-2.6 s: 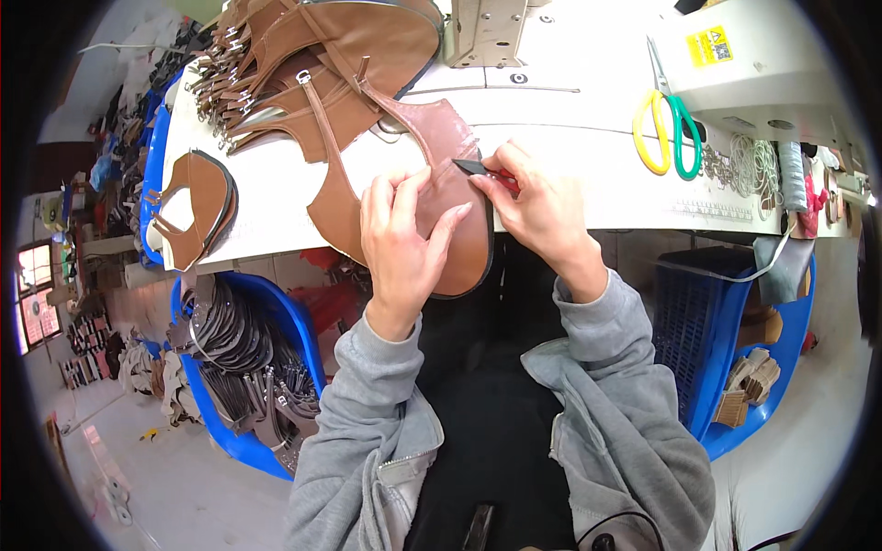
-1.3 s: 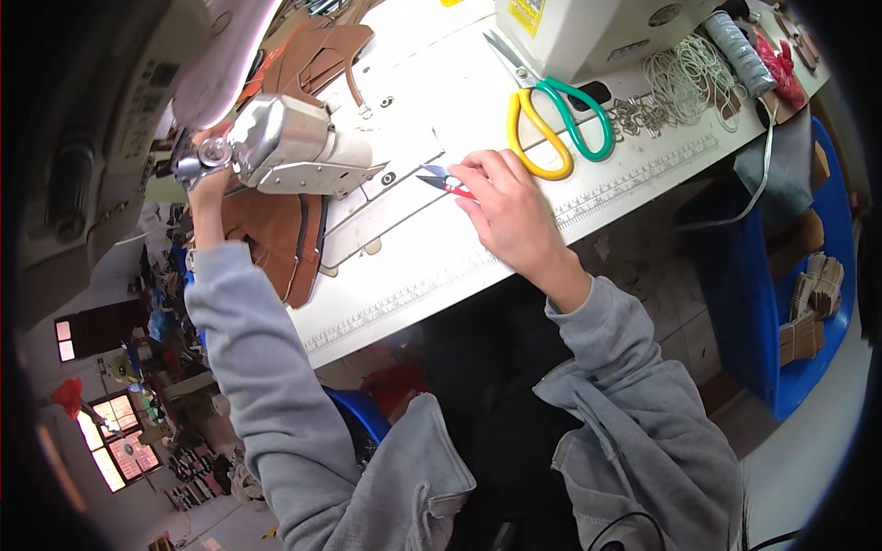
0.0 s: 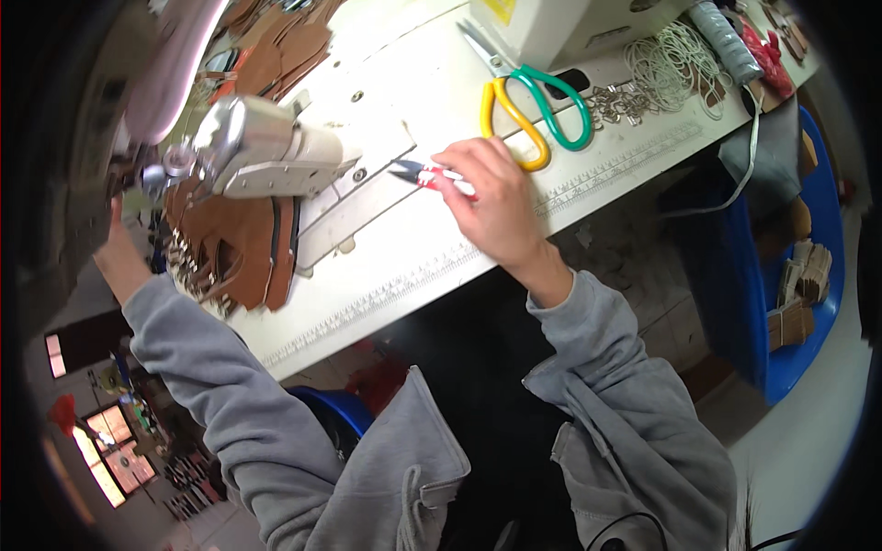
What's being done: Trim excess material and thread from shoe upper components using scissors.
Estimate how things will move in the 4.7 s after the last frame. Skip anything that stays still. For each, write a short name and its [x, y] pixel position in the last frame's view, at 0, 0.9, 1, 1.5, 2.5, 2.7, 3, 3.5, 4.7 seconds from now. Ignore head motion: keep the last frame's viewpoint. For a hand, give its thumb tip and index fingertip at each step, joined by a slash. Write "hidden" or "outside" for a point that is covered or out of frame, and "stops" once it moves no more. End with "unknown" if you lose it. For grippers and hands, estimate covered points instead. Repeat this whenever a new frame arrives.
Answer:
green and yellow scissors: [517, 90] [548, 76] [574, 111] [467, 360] [468, 374] [464, 378] [466, 388] [462, 391] [505, 347]
brown leather shoe upper: hidden [379, 351] [393, 350] [439, 320] [425, 340] [424, 342] [410, 362] [403, 364] [418, 395]
left hand: [91, 188]/[94, 174] [405, 356]/[430, 331] [427, 342]/[453, 312] [513, 333]/[506, 298] [420, 351]/[420, 324] [421, 353]/[416, 332] [410, 368]/[403, 353] [406, 370]/[393, 352] [405, 388]/[408, 370]
right hand: [445, 180]/[442, 162] [563, 106]/[571, 75] [564, 144]/[566, 124] [509, 343]/[486, 394] [538, 338]/[485, 415] [531, 346]/[485, 421] [529, 353]/[494, 430] [522, 352]/[491, 433] [611, 371]/[494, 355]

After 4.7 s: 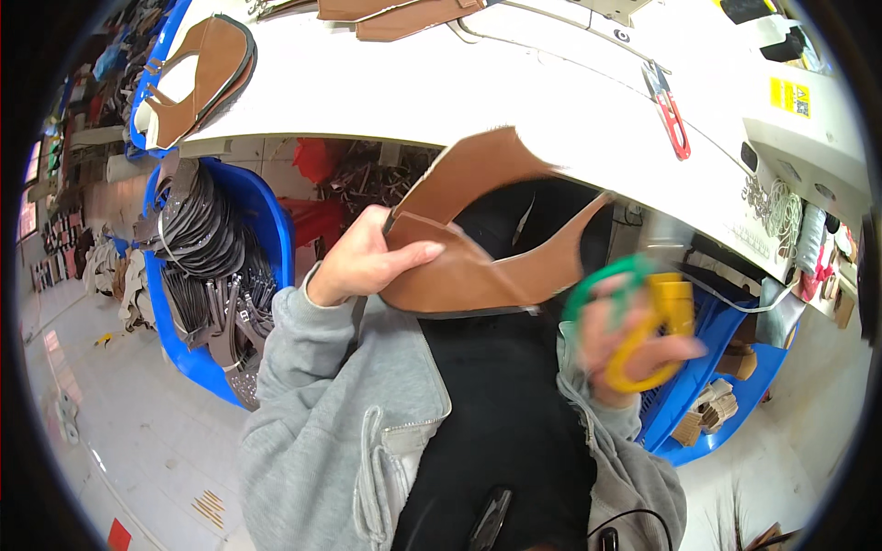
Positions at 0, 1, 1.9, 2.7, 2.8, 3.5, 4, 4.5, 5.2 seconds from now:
green and yellow scissors: [648, 285] [568, 286] [554, 261] [565, 259] [569, 254] [559, 252] [559, 253] [600, 232] [656, 201]
brown leather shoe upper: [448, 269] [428, 262] [99, 198] [202, 58] [183, 51] [170, 52] [215, 55] [213, 59] [220, 46]
left hand: [442, 251]/[451, 231] [425, 261]/[424, 228] [83, 237]/[85, 216] [174, 101]/[169, 86] [153, 99]/[143, 86] [152, 107]/[143, 96] [162, 138]/[172, 111] [179, 90]/[168, 93] [246, 65]/[202, 29]
right hand: [702, 359]/[611, 283] [568, 329]/[534, 310] [549, 289]/[521, 284] [558, 286]/[530, 283] [557, 282]/[532, 276] stops

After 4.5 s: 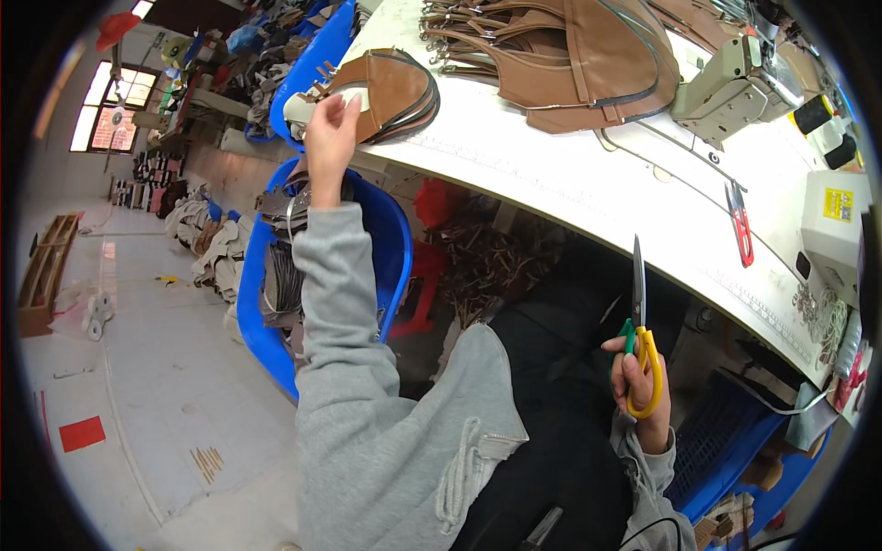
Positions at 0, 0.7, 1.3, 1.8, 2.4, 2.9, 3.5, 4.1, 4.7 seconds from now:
green and yellow scissors: [674, 318] [720, 298] [738, 297] [755, 242] [783, 436] [759, 508] [775, 471] [622, 358] [622, 343]
brown leather shoe upper: [599, 48] [599, 48] [599, 48] [602, 50] [608, 43] [651, 196] stops
left hand: [353, 97]/[338, 95] [418, 102]/[381, 53] [440, 91]/[419, 51] [564, 107]/[567, 48] [566, 72]/[577, 14] [606, 257]/[627, 208] [612, 260]/[627, 217] [605, 252]/[629, 221] [606, 247]/[630, 212]

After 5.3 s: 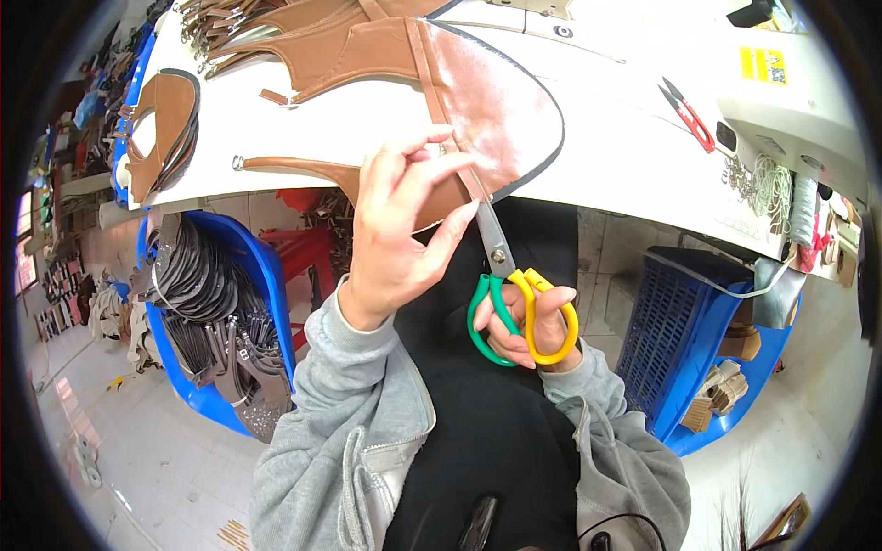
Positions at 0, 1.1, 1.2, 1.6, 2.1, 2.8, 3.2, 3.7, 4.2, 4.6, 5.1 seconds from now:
green and yellow scissors: [507, 278] [508, 284] [506, 283] [505, 281] [510, 281] [501, 279] [507, 281] [486, 259] [496, 222] [528, 250] [533, 251]
brown leather shoe upper: [475, 107] [493, 173] [493, 172] [496, 176] [496, 177] [496, 184] [497, 183] [489, 180] [495, 176] [497, 181] [500, 181]
thin brown leather strip: hidden hidden hidden [458, 208] [457, 193] [455, 185] [458, 184] [454, 193] [480, 237] [383, 228] hidden
left hand: [454, 203]/[464, 153] [489, 265]/[476, 263] [491, 267]/[474, 262] [454, 260]/[447, 262] [438, 223]/[435, 206] [461, 219]/[448, 224] [465, 224]/[449, 221] [469, 245]/[462, 243] [467, 272]/[458, 271] [324, 262]/[321, 276] [437, 183]/[473, 192]
right hand: [578, 282]/[476, 330] [579, 288]/[481, 337] [577, 286]/[477, 335] [570, 288]/[477, 336] [583, 286]/[481, 332] [575, 284]/[469, 331] [579, 272]/[479, 341] [565, 258]/[449, 314] [573, 222]/[480, 292] [598, 251]/[497, 301] [601, 251]/[505, 302]

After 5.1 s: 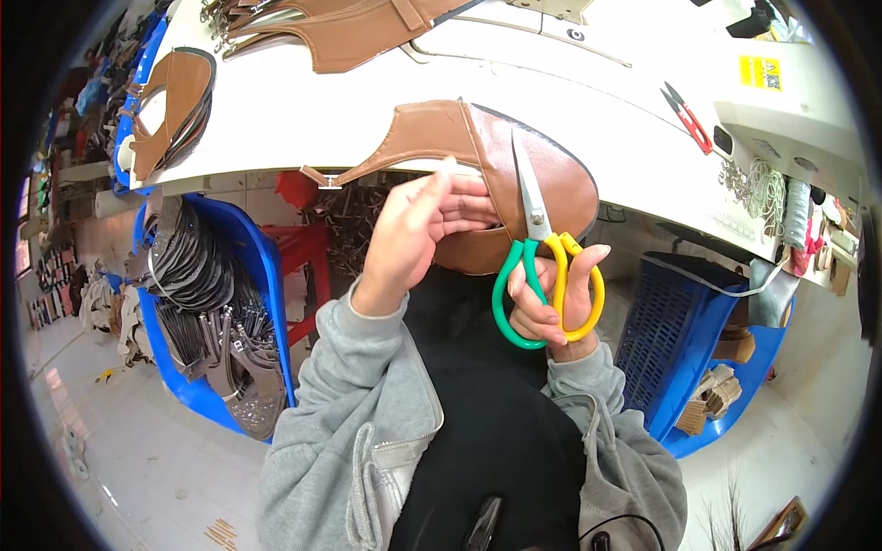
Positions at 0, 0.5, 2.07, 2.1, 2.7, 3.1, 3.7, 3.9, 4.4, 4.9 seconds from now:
green and yellow scissors: [542, 241] [529, 303] [549, 290] [548, 290] [545, 284] [544, 278] [549, 279] [549, 279] [564, 290] [523, 283]
brown leather shoe upper: [513, 172] [490, 184] [175, 91] [183, 93] stops
brown leather shoe upper: [395, 17] [395, 17] [395, 17] [395, 17] [395, 17] outside [391, 12] [387, 8] [485, 47] [506, 93]
left hand: [453, 170]/[486, 182] [449, 163]/[467, 180] [133, 82]/[140, 104] [162, 71]/[161, 96] [401, 41]/outside [373, 50]/outside [355, 62]/outside [357, 71]/[388, 11] [458, 144]/[488, 104] [460, 174]/[473, 132]
right hand: [606, 244]/[515, 290] [603, 314]/[501, 353] [619, 307]/[518, 338] [618, 307]/[517, 338] [611, 303]/[514, 333] [612, 296]/[511, 325] [614, 297]/[516, 327] [613, 298]/[517, 329] [631, 320]/[525, 333] [598, 283]/[489, 335]

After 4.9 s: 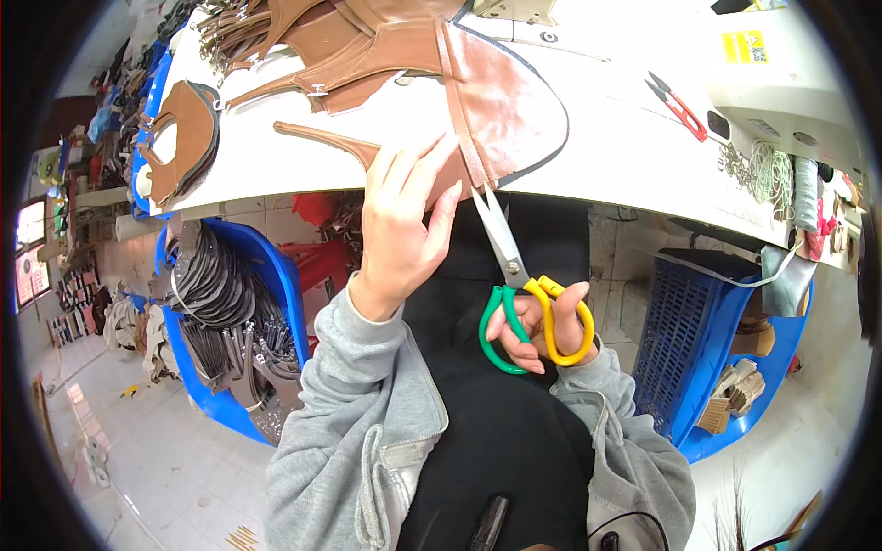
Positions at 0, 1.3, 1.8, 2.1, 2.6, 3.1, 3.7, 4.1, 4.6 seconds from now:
brown leather shoe upper: [482, 103] [489, 119] [496, 154] [499, 168] [501, 175] [505, 180] [505, 195] stops
left hand: [448, 186]/[455, 145] [478, 201]/[483, 181] [492, 230]/[484, 231] [493, 249]/[483, 246] [499, 264]/[493, 262] [459, 219]/[459, 208] [478, 229]/[470, 226] [479, 238]/[471, 234] [481, 243]/[472, 241]
right hand: [594, 282]/[491, 340] [583, 277]/[497, 333] [587, 290]/[482, 342] [581, 293]/[490, 341] [581, 282]/[493, 334] [577, 276]/[494, 331] [576, 287]/[489, 334] [577, 289]/[493, 343] unknown

